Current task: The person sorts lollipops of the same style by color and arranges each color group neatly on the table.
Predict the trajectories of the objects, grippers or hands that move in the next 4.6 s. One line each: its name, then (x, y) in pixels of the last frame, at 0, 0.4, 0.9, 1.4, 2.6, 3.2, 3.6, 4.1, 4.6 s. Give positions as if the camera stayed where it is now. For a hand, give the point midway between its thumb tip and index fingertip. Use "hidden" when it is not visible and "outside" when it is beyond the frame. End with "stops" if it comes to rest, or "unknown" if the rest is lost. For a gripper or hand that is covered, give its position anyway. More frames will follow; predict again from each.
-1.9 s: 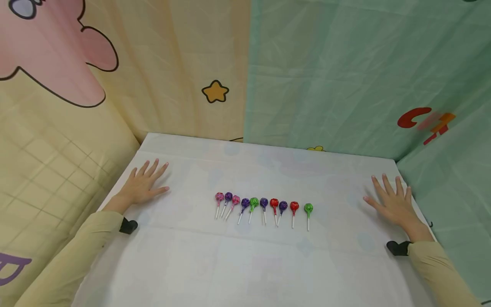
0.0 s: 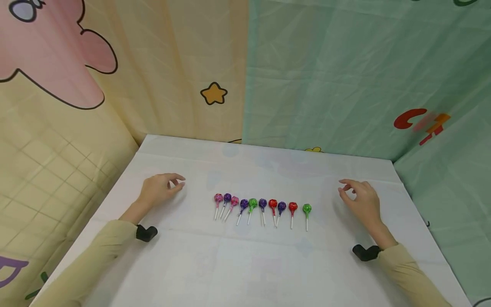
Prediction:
left hand: (181, 182) (189, 184) (201, 186) (211, 186) (219, 195) (219, 197) stops
right hand: (341, 186) (326, 188) (311, 189) (293, 190) (246, 190) (234, 196) (231, 199) stops

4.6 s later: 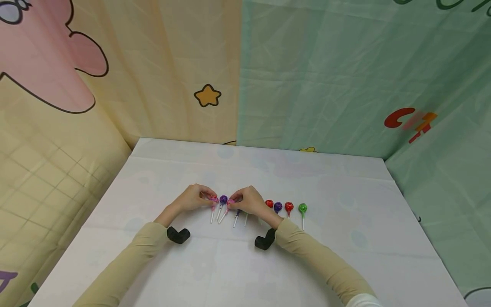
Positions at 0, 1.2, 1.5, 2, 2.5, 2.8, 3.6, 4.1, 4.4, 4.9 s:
pink lollipop: (215, 201) (214, 196) (215, 192) (222, 183) (227, 175) (230, 169) (236, 153) (238, 150) stops
pink lollipop: (230, 203) (231, 200) (233, 196) (241, 186) (246, 178) (249, 171) (253, 155) (253, 150) stops
left hand: (214, 202) (213, 196) (214, 193) (220, 183) (226, 174) (229, 168) (235, 151) (236, 148) stops
right hand: (226, 205) (228, 200) (230, 196) (237, 186) (244, 178) (246, 170) (251, 154) (251, 149) stops

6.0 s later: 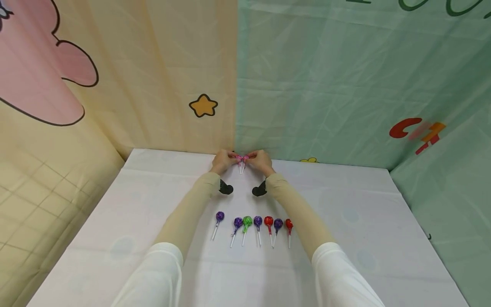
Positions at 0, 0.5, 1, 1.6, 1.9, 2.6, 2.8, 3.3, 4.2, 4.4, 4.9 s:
left hand: (237, 158) (236, 158) (233, 156) (230, 157) (231, 161) (234, 175) (235, 179) (239, 191) (243, 209) (244, 211) (248, 216)
right hand: (244, 158) (245, 160) (247, 158) (256, 157) (263, 158) (284, 173) (291, 179) (303, 192) (307, 212) (306, 216) (303, 222)

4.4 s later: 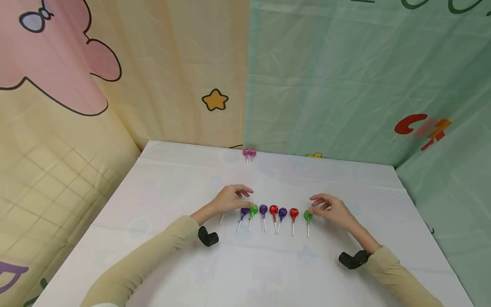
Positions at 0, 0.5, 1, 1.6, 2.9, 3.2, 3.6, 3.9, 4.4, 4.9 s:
green lollipop: (254, 211) (254, 211) (254, 210) (255, 210) (253, 204) (252, 197) (249, 186) (247, 177) (245, 167) (244, 164)
green lollipop: (308, 217) (308, 217) (308, 215) (308, 216) (307, 208) (303, 197) (292, 186) (284, 178) (271, 167) (261, 163)
left hand: (251, 200) (254, 205) (254, 208) (254, 211) (253, 204) (251, 197) (248, 185) (246, 177) (243, 165) (244, 163)
right hand: (310, 206) (307, 212) (307, 214) (307, 216) (306, 208) (301, 198) (290, 186) (282, 177) (268, 166) (259, 162)

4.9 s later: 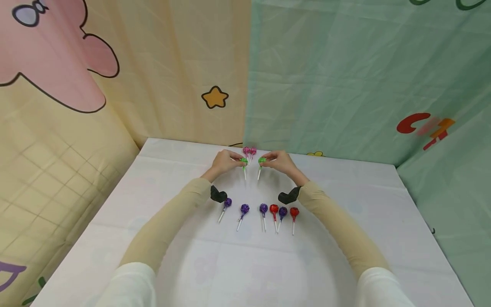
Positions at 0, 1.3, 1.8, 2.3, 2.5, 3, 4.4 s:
green lollipop: (262, 162) (252, 165) stops
left hand: (244, 162) (242, 163) (243, 163) (241, 163) (239, 162) (234, 159) (229, 183)
right hand: (260, 161) (251, 164) (250, 165) (251, 164) (254, 162) (262, 162) (252, 189)

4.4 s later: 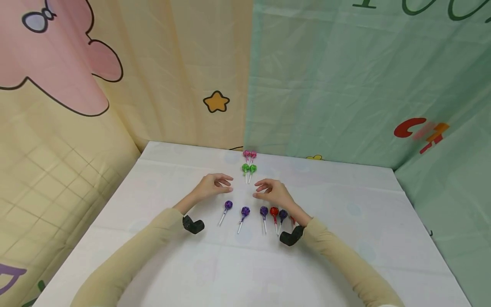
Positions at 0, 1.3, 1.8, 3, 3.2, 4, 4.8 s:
purple lollipop: (228, 206) (229, 206) (229, 206) (233, 196) (236, 192) (242, 184) (244, 184)
purple lollipop: (245, 212) (244, 212) (244, 211) (249, 201) (251, 195) (252, 185) (251, 185)
left hand: (230, 185) (230, 204) (230, 206) (233, 197) (235, 192) (240, 183) (242, 183)
right hand: (253, 191) (243, 211) (242, 213) (247, 202) (249, 197) (251, 185) (250, 185)

